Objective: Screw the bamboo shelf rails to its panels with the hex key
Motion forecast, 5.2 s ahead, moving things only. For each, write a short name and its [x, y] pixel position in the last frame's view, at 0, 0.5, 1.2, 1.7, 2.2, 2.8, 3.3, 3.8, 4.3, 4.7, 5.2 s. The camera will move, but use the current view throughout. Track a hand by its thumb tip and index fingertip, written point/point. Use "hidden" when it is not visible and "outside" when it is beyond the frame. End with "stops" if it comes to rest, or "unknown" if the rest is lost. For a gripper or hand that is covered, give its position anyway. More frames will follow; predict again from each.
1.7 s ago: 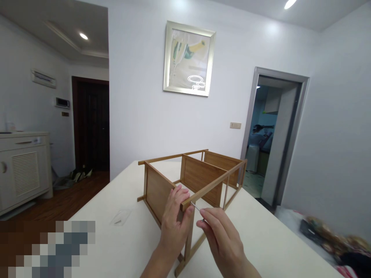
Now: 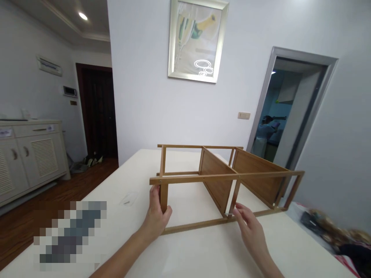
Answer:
bamboo three-tier shelf: [217, 179] [212, 181] [205, 176] [203, 177] stops
silver hex key: [230, 215] [184, 220] [167, 218] [151, 225] [152, 224] [151, 225] [152, 227] [153, 231] [151, 230] stops
left hand: [168, 203]/[159, 182] [151, 233]/[152, 231] [152, 211]/[148, 215] [152, 224]/[149, 214] [153, 226]/[148, 215] [154, 228]/[149, 217] [147, 225]/[150, 222] [145, 224]/[150, 223] [144, 229]/[149, 222] [149, 230]/[149, 222] [149, 229]/[150, 222]
right hand: [234, 209]/[232, 212] [186, 216]/[187, 221] [169, 220]/[168, 222] [155, 230]/[150, 226] [160, 228]/[152, 225] [159, 227]/[152, 227] [158, 227]/[153, 227] [161, 231]/[156, 232] [161, 229]/[156, 232] [160, 225]/[155, 228] [160, 226]/[155, 228]

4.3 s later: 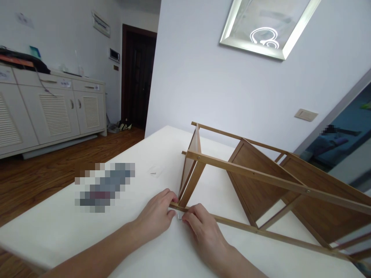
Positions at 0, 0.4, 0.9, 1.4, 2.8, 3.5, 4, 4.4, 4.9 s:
right hand: [189, 219]/[184, 221] [188, 213]/[182, 214] [188, 214]/[182, 215] [187, 214]/[181, 215] [186, 212]/[181, 211] [187, 212]/[184, 213] [186, 212]/[184, 214] [188, 212]/[184, 211] [191, 216]/[186, 219]

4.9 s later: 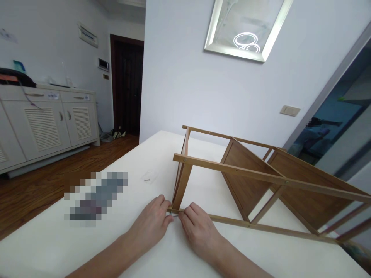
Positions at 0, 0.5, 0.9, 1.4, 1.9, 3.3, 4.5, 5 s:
bamboo three-tier shelf: [245, 177] [255, 177] [259, 179] [258, 181] [254, 178] [253, 176] [254, 176] [256, 178]
silver hex key: [174, 215] [175, 214] [176, 214] [181, 209] [187, 162] [186, 157] stops
left hand: [169, 214]/[172, 209] [168, 213]/[172, 208] [172, 204]/[171, 209] [165, 198]/[168, 199] [184, 163]/[186, 144] [187, 159]/[185, 147] stops
right hand: [184, 218]/[180, 222] [184, 218]/[181, 222] [184, 216]/[180, 219] [194, 209]/[188, 212] [203, 159]/[194, 163] [202, 155]/[191, 161] [203, 157]/[194, 163] [203, 158]/[193, 163]

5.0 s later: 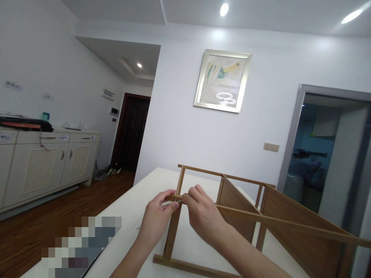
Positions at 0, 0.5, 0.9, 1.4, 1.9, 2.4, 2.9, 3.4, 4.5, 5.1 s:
bamboo three-tier shelf: [237, 218] [241, 216] [245, 218] [240, 216] [232, 212] [238, 218] [236, 215] [231, 214] stops
silver hex key: [179, 201] [178, 203] [175, 202] [171, 199] [201, 198] [247, 219] [243, 223] [240, 221] [239, 219] [240, 218]
left hand: [176, 201]/[175, 190] [180, 210]/[175, 194] [182, 210]/[173, 192] [180, 208]/[172, 190] [168, 201]/[160, 184] [192, 210]/[191, 186] [239, 225]/[232, 213] [235, 221]/[232, 214] [232, 221]/[232, 216] [232, 217]/[233, 214]
right hand: [191, 200]/[183, 206] [186, 204]/[182, 204] [181, 203]/[180, 200] [176, 199]/[176, 199] [210, 195]/[206, 200] [260, 219]/[254, 222] [256, 222]/[249, 226] [253, 219]/[246, 223] [250, 214]/[245, 222] [250, 213]/[245, 220]

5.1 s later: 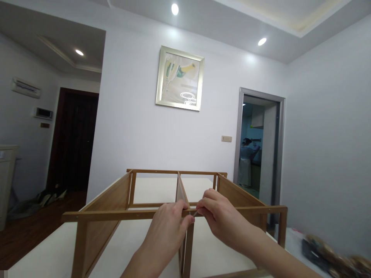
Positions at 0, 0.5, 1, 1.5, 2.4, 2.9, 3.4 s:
silver hex key: [195, 214] [195, 213] [196, 213] [195, 213] [186, 274] [187, 276] [184, 277]
left hand: [189, 215]/[190, 212] [188, 213]/[190, 214] [190, 212]/[192, 213] [191, 213]/[193, 211] [176, 270]/[180, 268] [178, 274]/[179, 271] [175, 276]/[179, 271]
right hand: [203, 206]/[199, 215] [206, 210]/[198, 215] [206, 216]/[200, 217] [207, 214]/[198, 214] [196, 273]/outside [197, 274]/outside [194, 273]/[187, 277]

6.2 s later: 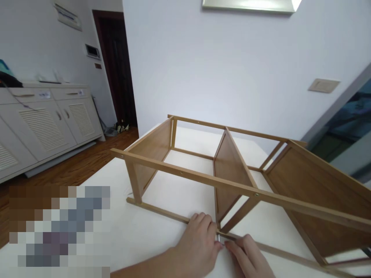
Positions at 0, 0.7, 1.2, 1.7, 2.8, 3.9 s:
bamboo three-tier shelf: [233, 178] [230, 179] [230, 179] [229, 179] [228, 180] [217, 179]
silver hex key: [221, 242] [222, 247] [222, 248] [222, 245] [221, 243] outside
left hand: [219, 243]/[218, 234] [216, 240]/[217, 234] [217, 241]/[218, 235] [217, 240]/[217, 235] [206, 230]/[217, 232] [196, 229]/[205, 232]
right hand: [235, 253]/[224, 245] [236, 254]/[225, 253] [235, 251]/[223, 243] [237, 257]/[229, 248] [233, 252]/[231, 257] outside

